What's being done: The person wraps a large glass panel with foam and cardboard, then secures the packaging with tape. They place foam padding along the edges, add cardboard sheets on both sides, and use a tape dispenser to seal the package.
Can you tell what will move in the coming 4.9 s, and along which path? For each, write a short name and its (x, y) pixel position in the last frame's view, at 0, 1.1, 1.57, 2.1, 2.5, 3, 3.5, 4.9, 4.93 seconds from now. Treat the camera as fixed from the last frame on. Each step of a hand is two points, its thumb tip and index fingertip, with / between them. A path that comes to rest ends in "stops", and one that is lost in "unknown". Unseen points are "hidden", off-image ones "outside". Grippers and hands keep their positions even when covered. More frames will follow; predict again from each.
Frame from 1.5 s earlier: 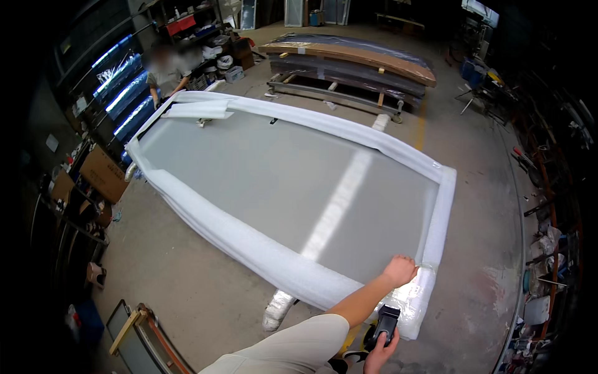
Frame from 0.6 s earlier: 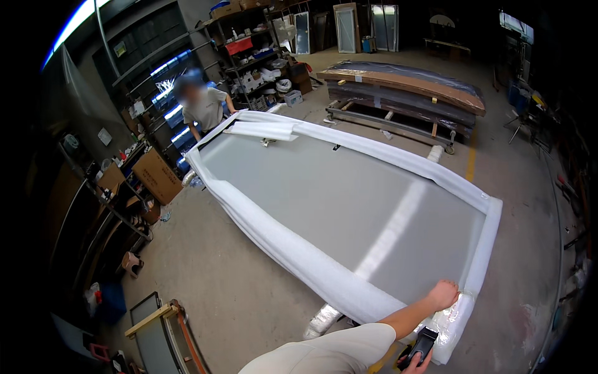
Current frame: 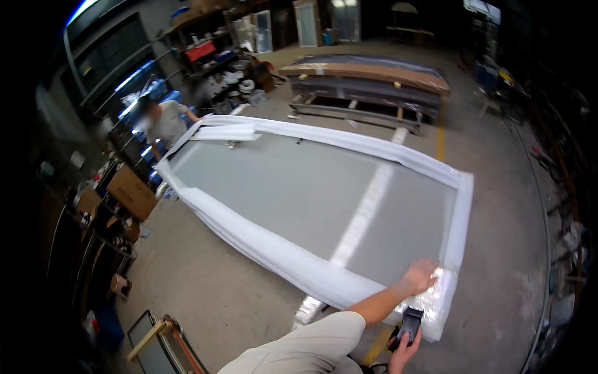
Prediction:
black and yellow tape dispenser: (407, 328) (379, 348) (425, 366) hidden (525, 289) (523, 218) (513, 174) (389, 176) (389, 172)
right hand: (406, 333)/(417, 324) (383, 347)/(381, 344) (440, 363)/(433, 363) unknown

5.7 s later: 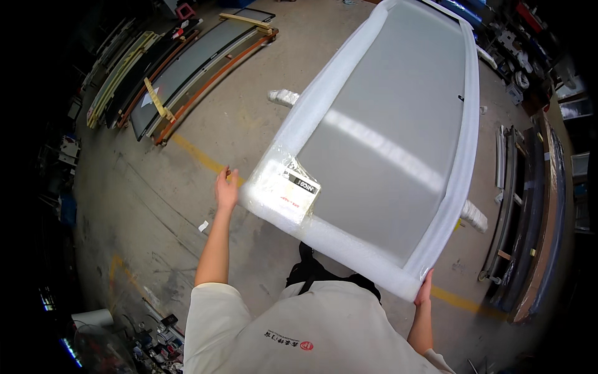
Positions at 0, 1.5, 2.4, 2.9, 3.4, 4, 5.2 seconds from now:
large glass panel with white foam edging: (397, 117) (382, 106) (388, 107) stops
left hand: (235, 172)/(228, 168) (271, 162)/(282, 174) (276, 142)/(294, 158) (268, 169)/(285, 175) (247, 190)/(272, 195) (269, 213)/(282, 208) (224, 211)/(226, 216)
right hand: (434, 268)/(419, 263) (339, 201)/(348, 186) (267, 169)/(271, 147) unknown

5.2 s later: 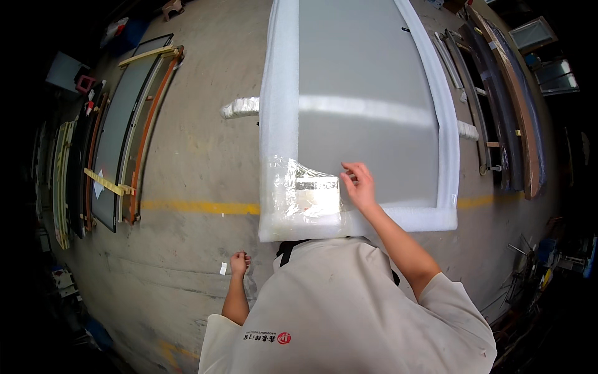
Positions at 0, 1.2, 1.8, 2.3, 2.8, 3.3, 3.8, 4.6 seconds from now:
left hand: (244, 250)/(248, 253) (281, 267)/(279, 266) (254, 284)/(255, 285) (226, 294)/(229, 295) (218, 281)/(220, 282) (168, 219)/(170, 224) (150, 148)/(152, 150) (172, 105)/(172, 108)
right hand: (343, 173)/(342, 165) (312, 186)/(313, 160) (276, 192)/(276, 162) (273, 193)/(271, 169) (296, 211)/(302, 202) (256, 197)/(265, 195) (214, 174)/(222, 176) (237, 59)/(243, 62)

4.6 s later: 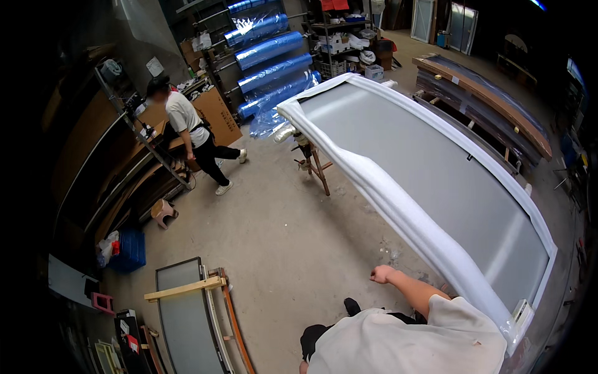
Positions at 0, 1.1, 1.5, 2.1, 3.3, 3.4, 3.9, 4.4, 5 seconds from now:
large glass panel with white foam edging: (425, 178) (425, 178) (425, 178) (351, 96) (350, 109) (350, 105) (346, 101) (330, 97) (306, 86)
left hand: (314, 354)/(313, 355) (313, 143)/(312, 151) (324, 138)/(316, 155) (327, 145)/(322, 156) (312, 134)/(308, 144) (311, 132)/(310, 141) (312, 135)/(314, 143) (312, 132)/(316, 145) (228, 179)/(228, 184)
right hand: (370, 280)/(373, 278) (347, 156)/(355, 165) (347, 155)/(354, 157) (347, 150)/(348, 148) (382, 193)/(377, 193) (381, 193)/(377, 195) (379, 191)/(375, 196) (346, 168)/(346, 175) (282, 127)/(283, 131)

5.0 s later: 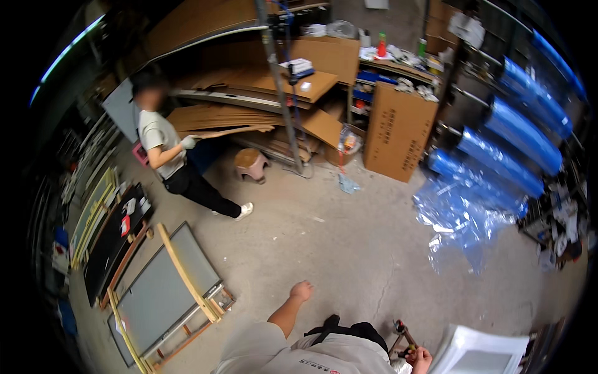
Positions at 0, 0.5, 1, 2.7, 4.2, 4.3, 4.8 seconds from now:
long brown cardboard sheet: (224, 132) (224, 132) (216, 248) hidden hidden hidden hidden
left hand: (313, 290)/(309, 288) (277, 319)/(273, 324) (252, 328)/(250, 332) unknown
right hand: (417, 350)/(413, 348) (374, 219)/(374, 195) unknown

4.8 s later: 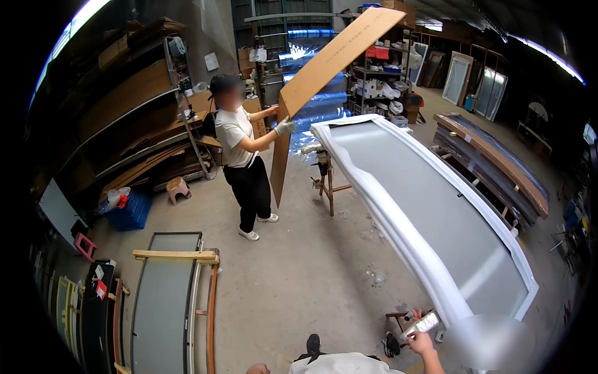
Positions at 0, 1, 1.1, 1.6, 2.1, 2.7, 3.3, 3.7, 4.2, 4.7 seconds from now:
long brown cardboard sheet: (313, 79) (311, 174) (373, 203) (396, 229) (408, 245) (414, 252) (395, 249) (403, 237) stops
left hand: (272, 368)/(271, 366) (310, 232)/(292, 211) (376, 226)/(352, 178) (396, 293)/(425, 276) (390, 271)/(414, 256) (408, 249)/(409, 246) (431, 245)/(435, 234) (434, 245)/(437, 234) (428, 225)/(436, 218) (428, 224)/(437, 218)
right hand: (409, 337)/(410, 336) (401, 340)/(441, 312) (421, 336)/(473, 313) (428, 339)/(454, 318) (442, 322)/(450, 308) (455, 333)/(458, 325) (463, 310)/(472, 302) (473, 304)/(476, 303) (483, 285)/(501, 266) (468, 283)/(481, 277)

